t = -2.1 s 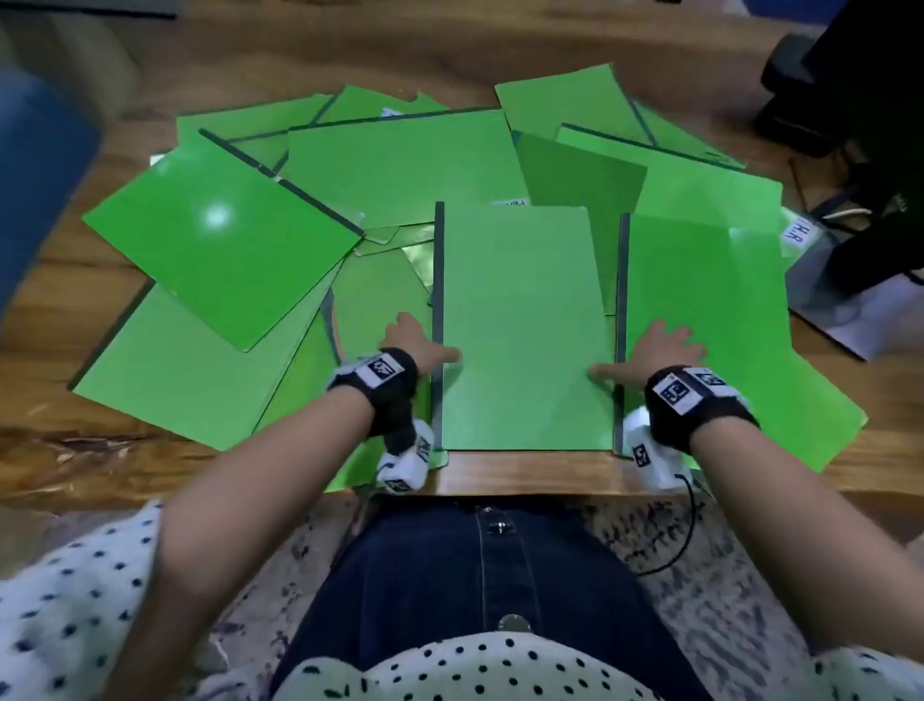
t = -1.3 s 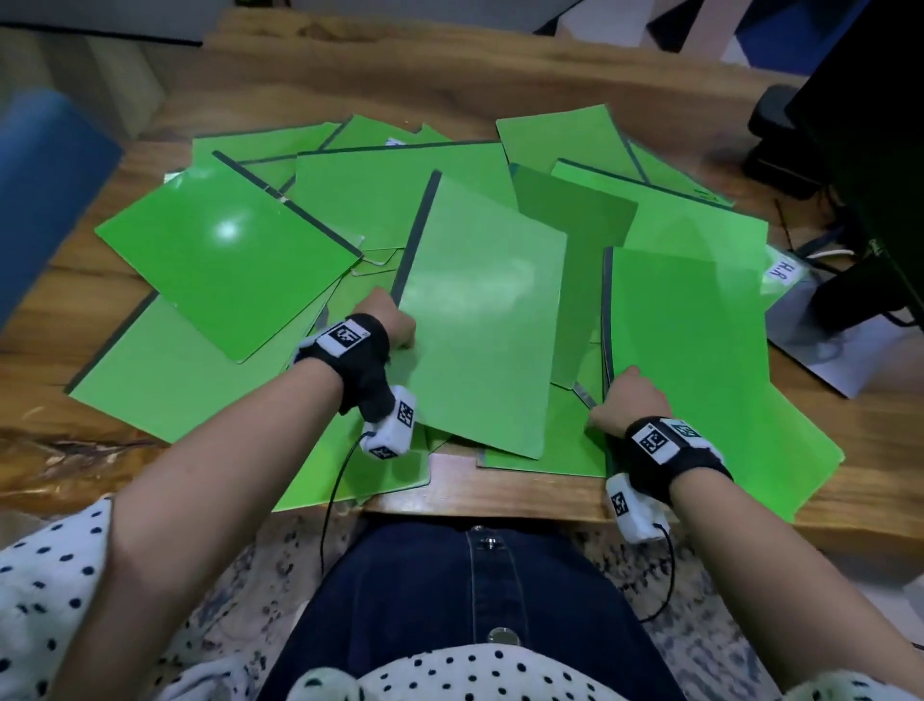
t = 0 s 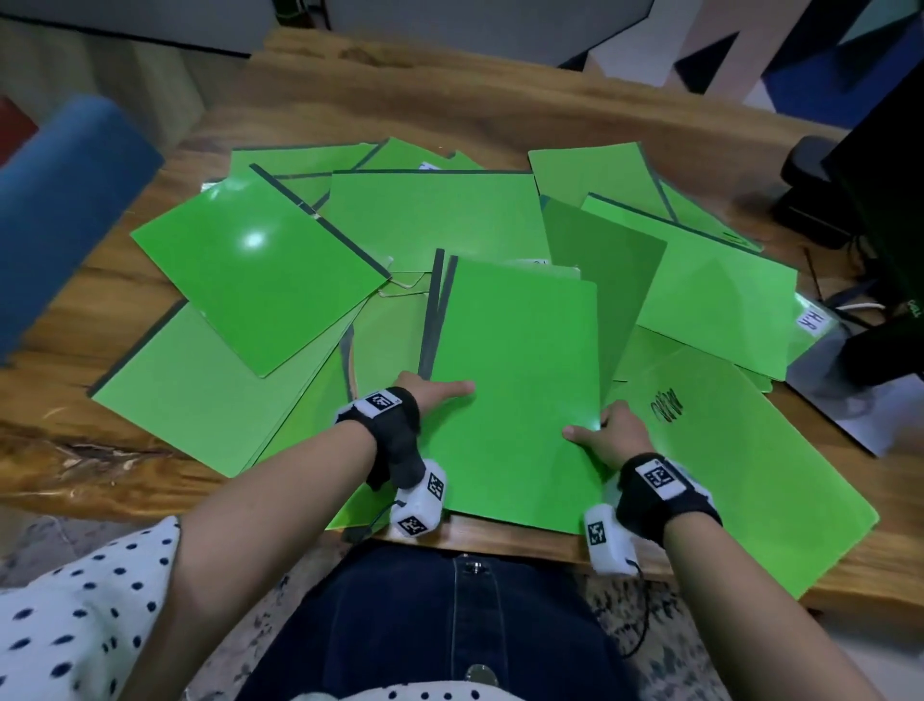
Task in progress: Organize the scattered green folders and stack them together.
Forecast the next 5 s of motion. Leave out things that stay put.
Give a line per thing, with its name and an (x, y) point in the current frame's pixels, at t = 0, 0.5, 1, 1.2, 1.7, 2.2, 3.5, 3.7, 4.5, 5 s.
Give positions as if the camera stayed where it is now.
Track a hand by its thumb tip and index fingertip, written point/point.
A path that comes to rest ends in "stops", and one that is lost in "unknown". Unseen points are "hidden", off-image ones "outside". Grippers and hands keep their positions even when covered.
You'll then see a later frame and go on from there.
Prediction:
bright green glossy folder: (513, 390) (411, 315) (398, 324) (399, 324) (404, 291) (439, 342) (451, 324) (455, 298) (415, 355) hidden
green folder labelled Permits: (436, 220) (436, 220) (436, 220) (436, 220) (489, 176) (560, 287) (573, 324) (601, 283) (544, 371) (465, 362)
dark green folder: (609, 275) (609, 275) (609, 275) (609, 275) (576, 281) (593, 260) (601, 184) (611, 117) (441, 315) (435, 240)
left hand: (470, 381)/(413, 382) (360, 314)/(327, 328) (362, 335)/(319, 339) (363, 334)/(319, 337) (351, 312)/(337, 303) (387, 338)/(362, 331) (390, 326)/(368, 320) (391, 310)/(373, 306) (411, 333)/(355, 347) (433, 345)/(380, 366)
right hand: (561, 434)/(596, 423) (556, 335)/(560, 344) (514, 261)/(557, 260) (497, 263)/(558, 262) (562, 235)/(601, 224) (608, 323)/(609, 320) (623, 311)/(651, 301) (651, 268)/(687, 250) (600, 330)/(626, 312) (525, 345)/(542, 332)

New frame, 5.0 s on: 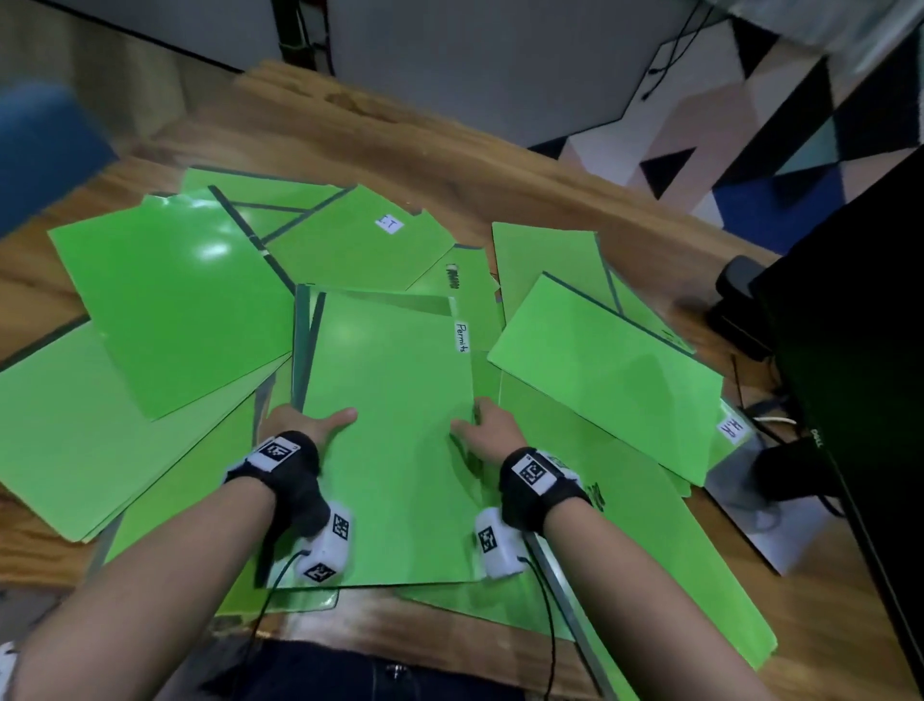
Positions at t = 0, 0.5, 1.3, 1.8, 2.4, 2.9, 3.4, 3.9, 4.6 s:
green folder labelled Permits: (390, 434) (389, 428) (380, 421) (383, 420) (389, 414) (371, 406) (344, 388) (337, 385) (340, 379)
dark green folder: (383, 299) (400, 291) hidden hidden hidden hidden hidden hidden hidden
light green plain folder: (609, 376) (611, 373) (601, 398) (614, 350) (613, 262) (540, 414) (441, 481) stops
green folder with black scribble: (657, 564) (657, 564) (657, 564) (657, 564) (657, 564) (657, 564) (657, 564) (623, 585) (660, 466)
left hand: (359, 411)/(299, 424) (359, 401)/(306, 404) (348, 399)/(294, 399) (351, 400)/(298, 407) (341, 393)/(302, 389) (337, 394)/(303, 385) (368, 438)/(295, 419) (361, 437)/(294, 420) (360, 437)/(297, 424)
right hand: (457, 421)/(478, 407) (531, 404)/(569, 376) (612, 445)/(681, 484) (721, 387)/(729, 394) (615, 301)/(646, 317) (612, 370)/(613, 371) (538, 455)/(549, 432) (603, 517)/(688, 495) (610, 330)/(667, 324)

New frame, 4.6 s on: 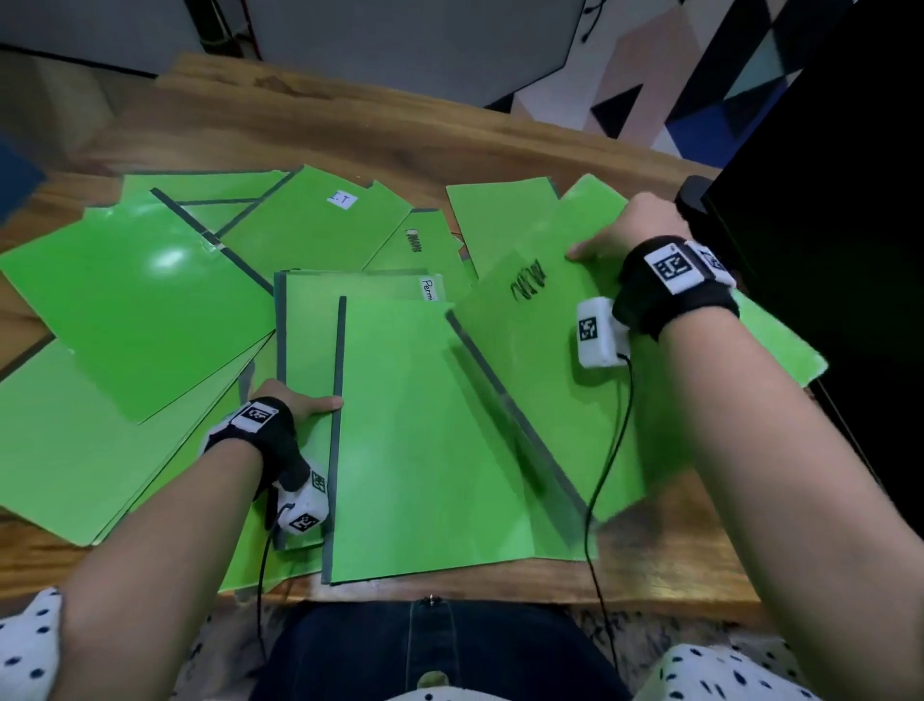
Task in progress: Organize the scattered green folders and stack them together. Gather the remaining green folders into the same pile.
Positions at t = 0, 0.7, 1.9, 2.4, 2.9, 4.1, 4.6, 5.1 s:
green folder labelled Permits: (315, 354) (369, 288) (437, 213) (410, 217) (399, 214) hidden hidden hidden
light green plain folder: (426, 438) (414, 323) (439, 238) (419, 234) (410, 228) (358, 195) (338, 185) (346, 194)
green folder with black scribble: (614, 354) (407, 466) (446, 367) (422, 356) (413, 354) (365, 335) (320, 337) (332, 335)
bright green folder with worn spine: (141, 304) (141, 304) (138, 295) (178, 349) (169, 345) (163, 402) (160, 451) (148, 404)
pale green folder with dark spine: (94, 441) (94, 441) (94, 441) (94, 441) (94, 441) hidden (208, 279) (216, 246)
left hand: (343, 404)/(279, 404) (360, 384)/(311, 404) (248, 370)/(195, 345) (271, 345)/(289, 316) (286, 334)/(311, 307) (144, 277)/(94, 268) (124, 360)/(86, 344) (129, 312)/(84, 293)
right hand: (565, 255)/(620, 241) (479, 421)/(531, 412) (480, 305)/(540, 284) (460, 293)/(506, 289) (455, 293)/(500, 284) (413, 272)/(451, 260) (406, 269)/(438, 251) (412, 275)/(444, 258)

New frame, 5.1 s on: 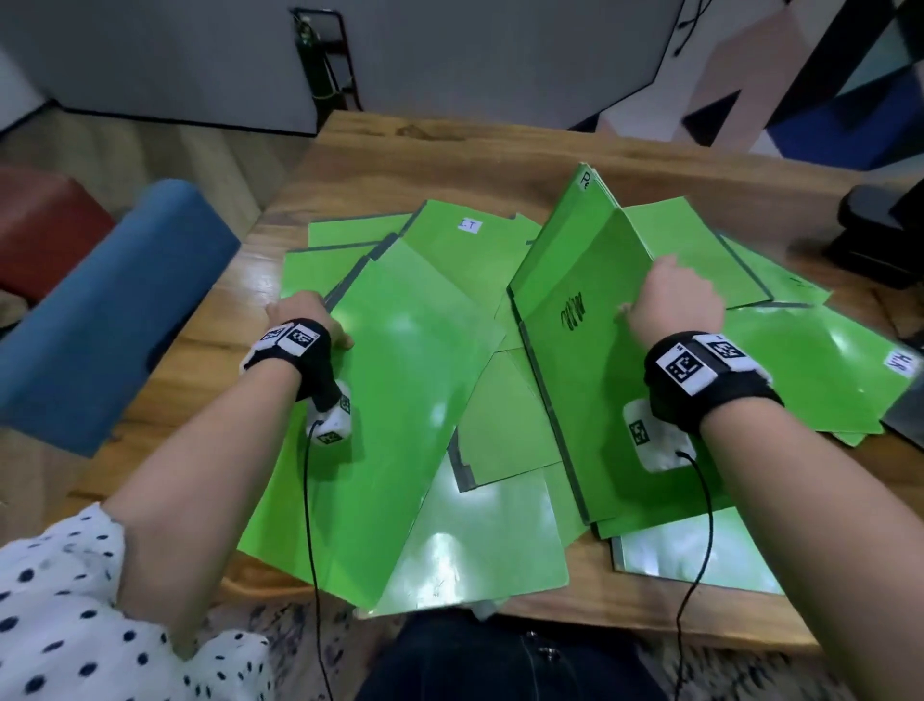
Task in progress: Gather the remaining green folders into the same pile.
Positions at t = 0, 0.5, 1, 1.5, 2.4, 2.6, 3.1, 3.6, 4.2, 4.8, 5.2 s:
light green plain folder: (566, 234) (668, 199) (705, 191) (590, 332) (581, 311) (577, 286) (543, 288) (541, 303) (539, 297) (539, 302) (545, 295)
green folder with black scribble: (606, 369) (697, 337) (735, 334) (628, 461) (592, 456) (587, 427) (568, 421) (565, 429) (551, 434) (548, 440) (558, 435)
bright green folder with worn spine: (368, 426) (447, 324) (558, 444) (513, 457) hidden hidden hidden hidden hidden hidden hidden
pale green folder with dark spine: (440, 286) (606, 177) hidden hidden hidden hidden hidden hidden hidden hidden hidden
plain green folder with grey spine: (794, 361) (794, 361) (794, 361) (794, 361) (794, 361) (794, 361) (794, 367) (868, 324) (737, 392) (742, 481) (769, 435)
glossy green folder with grey spine: (693, 549) (693, 549) (693, 549) (693, 549) (693, 549) (693, 549) (693, 549) (693, 549) (693, 549) (733, 495) (761, 455)
left hand: (361, 346)/(326, 330) (465, 230)/(445, 192) (510, 372)/(457, 369) (486, 397)/(465, 413) (571, 402)/(498, 413) (560, 383)/(498, 396) (536, 376)/(467, 388) (532, 384)/(470, 397) (531, 382)/(459, 392) (527, 384)/(457, 393) (536, 375)/(461, 384)
right hand: (629, 307)/(663, 290) (723, 274)/(769, 265) (764, 271)/(799, 259) (664, 406)/(701, 392) (642, 388)/(674, 389) (697, 367)/(698, 397) (722, 399)/(735, 413) (891, 358)/(888, 362) (788, 369)/(827, 380) (779, 458)/(817, 466) (835, 389)/(856, 388)

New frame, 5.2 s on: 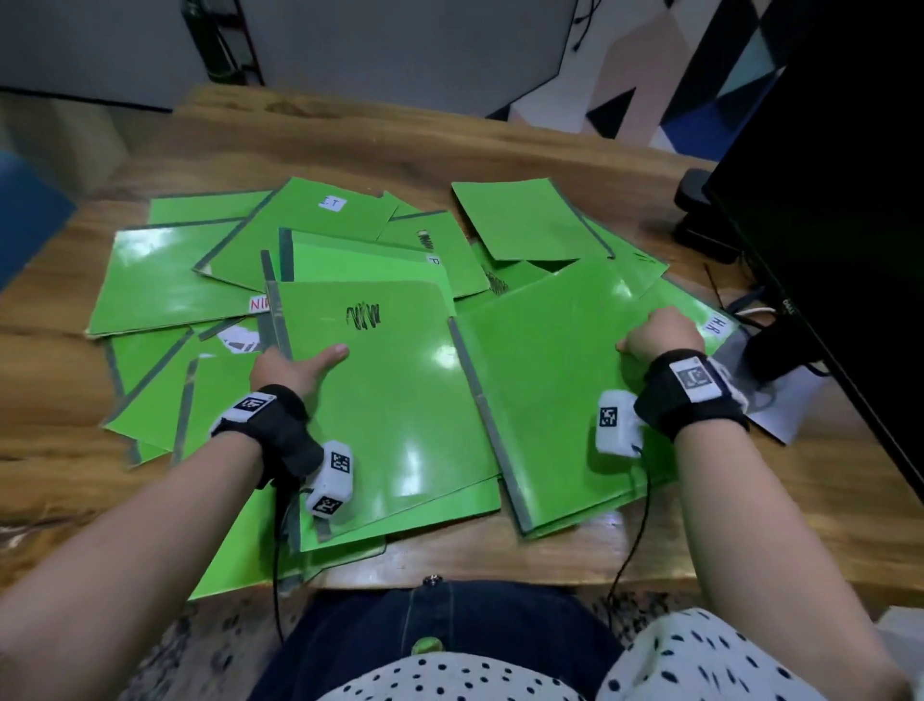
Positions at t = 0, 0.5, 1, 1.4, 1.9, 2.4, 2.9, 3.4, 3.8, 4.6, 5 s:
light green plain folder: (361, 263) (361, 272) (342, 281) (399, 290) (395, 299) (388, 298) (324, 259) (307, 277) (312, 271) (289, 279) (293, 288)
green folder with black scribble: (383, 405) (386, 408) (344, 418) hidden hidden hidden hidden hidden hidden hidden hidden
plain green folder with grey spine: (563, 390) (602, 248) (471, 386) (414, 417) (416, 426) (409, 429) (359, 388) (352, 391) (353, 392) (345, 403) (347, 402)
glossy green folder with grey spine: (570, 412) (604, 263) (442, 371) hidden hidden hidden hidden hidden hidden hidden hidden
green folder with crossed-out word: (433, 249) (433, 249) (433, 249) (433, 249) (433, 249) (433, 249) (433, 249) (400, 253) (399, 250) (442, 294) (423, 275)
green folder with worn corners: (498, 282) (498, 282) (498, 282) (498, 282) (498, 282) (498, 282) (437, 279) (404, 291) (434, 253) (397, 219) (383, 212)
left hand: (347, 343)/(282, 358) (345, 352)/(285, 364) (347, 355)/(287, 380) (374, 370)/(310, 377) (365, 395)/(306, 400) (371, 395)/(316, 406) (315, 365)/(263, 380) (294, 369)/(243, 387) (297, 368)/(248, 383) (287, 382)/(229, 406) (287, 387)/(237, 416)
right hand: (624, 345)/(645, 344) (647, 203)/(663, 190) (526, 377)/(553, 364) (472, 387)/(493, 367) (503, 342)/(509, 344) (482, 339)/(485, 339) (487, 327)/(490, 323) (453, 291)/(477, 297) (449, 296)/(458, 296) (510, 326)/(538, 330) (498, 308)/(503, 324)

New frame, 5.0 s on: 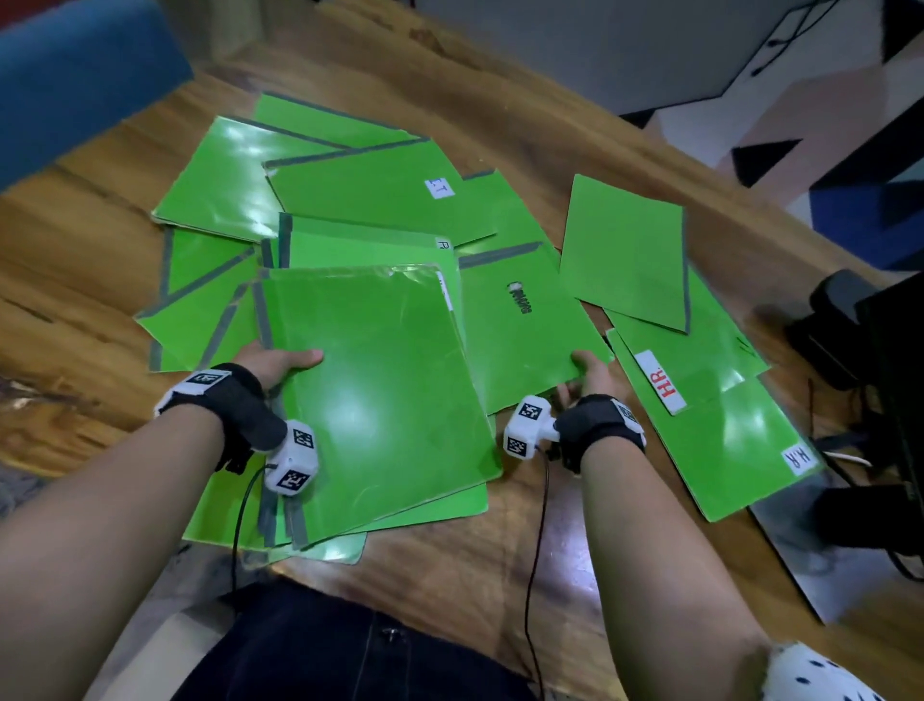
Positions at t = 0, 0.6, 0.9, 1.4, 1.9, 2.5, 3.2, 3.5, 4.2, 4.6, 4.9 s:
light green plain folder: (368, 250) (374, 252) (378, 253) (393, 254) (415, 271) (405, 271) (415, 277) (425, 265) (499, 243) stops
plain green folder with grey spine: (378, 393) (379, 401) (380, 403) (375, 412) (399, 422) (346, 404) hidden hidden hidden hidden hidden
green folder with crossed-out word: (520, 325) (521, 323) (523, 322) (564, 325) (653, 299) (476, 435) (397, 447) (386, 433) (440, 372) stops
green folder with worn corners: (508, 253) (492, 242) (498, 237) (594, 226) (755, 84) (495, 312) (406, 443) (403, 428) hidden hidden hidden
unlabelled green folder: (625, 253) (625, 253) (625, 253) (625, 253) (625, 253) (625, 253) (625, 253) (625, 253) (625, 253) (652, 268) (647, 290)
green folder with red HR label: (690, 347) (690, 347) (690, 347) (690, 347) (690, 347) (690, 347) (690, 347) (690, 347) (690, 347) (669, 336) (655, 368)
green folder with white H.R sticker: (722, 441) (722, 441) (722, 441) (722, 441) (722, 441) (722, 441) (722, 441) (722, 441) (722, 441) (722, 441) (736, 461)
left hand: (324, 353)/(266, 359) (329, 359)/(270, 361) (327, 361)/(272, 361) (330, 366)/(280, 366) (351, 367)/(318, 361) (363, 351)/(316, 363) (382, 375)/(339, 374) (367, 359)/(319, 342) (426, 298)/(389, 284) (422, 301)/(386, 291) (424, 301)/(389, 295)
right hand: (571, 351)/(568, 370) (537, 348)/(545, 371) (539, 352)/(554, 377) (602, 328)/(633, 341) (758, 215)/(774, 208) (555, 369)/(617, 339) (447, 427)/(497, 395) (506, 411)/(530, 395) (607, 308)/(648, 288) (570, 305)/(609, 284) (553, 345)/(583, 324)

